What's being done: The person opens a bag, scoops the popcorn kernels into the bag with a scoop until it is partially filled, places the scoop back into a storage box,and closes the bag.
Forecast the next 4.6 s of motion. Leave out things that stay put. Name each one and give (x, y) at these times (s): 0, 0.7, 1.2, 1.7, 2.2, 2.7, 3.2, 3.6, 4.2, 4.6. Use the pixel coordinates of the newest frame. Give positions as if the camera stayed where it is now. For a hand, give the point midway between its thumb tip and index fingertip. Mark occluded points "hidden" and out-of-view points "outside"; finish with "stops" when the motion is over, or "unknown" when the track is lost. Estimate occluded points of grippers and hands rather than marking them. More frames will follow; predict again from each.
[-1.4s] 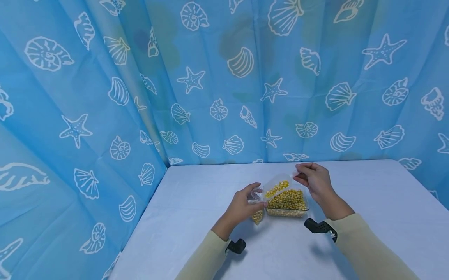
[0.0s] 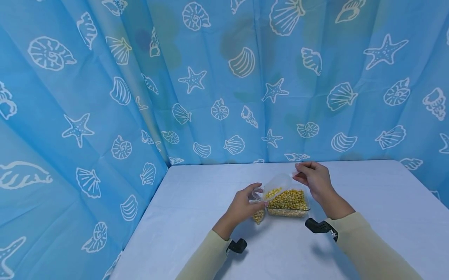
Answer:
clear plastic scoop: (279, 184) (277, 182) (273, 177) (275, 173) (291, 176) (303, 179) (303, 176) (299, 178) (298, 182) (297, 185)
left hand: (268, 190) (266, 189) (263, 185) stops
right hand: (297, 163) (295, 161) (292, 156) (296, 152) (308, 153) (318, 157) (314, 153) (308, 158) stops

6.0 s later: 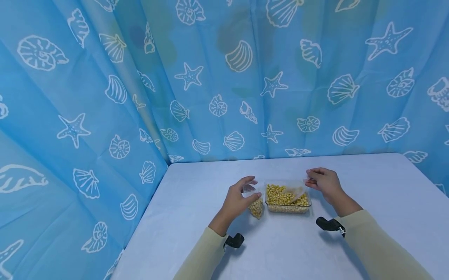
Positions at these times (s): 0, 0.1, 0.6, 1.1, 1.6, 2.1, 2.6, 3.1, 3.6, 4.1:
clear plastic scoop: (295, 190) (295, 190) (294, 190) (294, 187) (294, 184) (291, 177) (283, 172) (278, 174) (273, 176) (271, 178)
right hand: (308, 170) (309, 170) (312, 173) (313, 175) (314, 172) (312, 162) (302, 156) (297, 158) (293, 157) (291, 157)

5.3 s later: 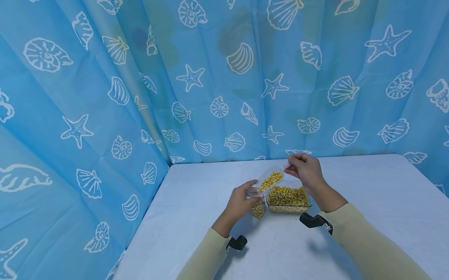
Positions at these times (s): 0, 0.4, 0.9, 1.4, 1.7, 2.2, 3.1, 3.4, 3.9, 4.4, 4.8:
clear plastic scoop: (270, 179) (269, 179) (268, 179) (269, 178) (269, 179) (269, 178) (266, 177) (266, 176) (277, 172) (292, 175) (290, 179)
right hand: (289, 156) (289, 156) (288, 155) (289, 155) (288, 155) (288, 155) (285, 153) (284, 153) (296, 151) (312, 154) (307, 157)

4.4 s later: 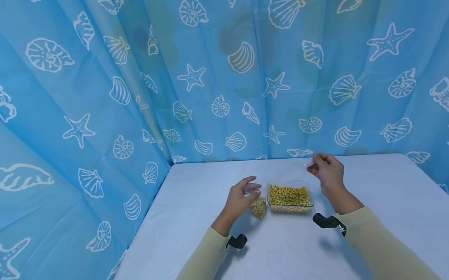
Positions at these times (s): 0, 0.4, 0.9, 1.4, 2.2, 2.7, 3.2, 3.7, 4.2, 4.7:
clear plastic scoop: (293, 175) (291, 179) (289, 182) (289, 187) (286, 192) (289, 188) (292, 185) (288, 179) (283, 176) (282, 175)
right hand: (314, 153) (309, 157) (306, 161) (302, 166) (301, 175) (308, 172) (311, 167) (309, 161) (305, 157) (304, 157)

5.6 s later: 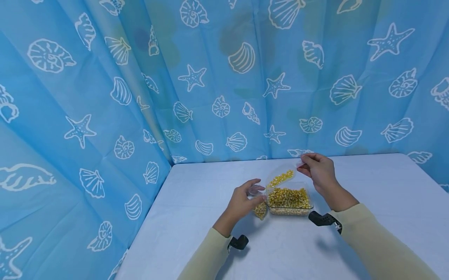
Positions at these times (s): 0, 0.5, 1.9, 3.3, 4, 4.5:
clear plastic scoop: (282, 175) (282, 174) (280, 174) (293, 172) (307, 176) (311, 178)
right hand: (301, 155) (300, 153) (298, 151) (312, 151) (322, 157) (321, 159)

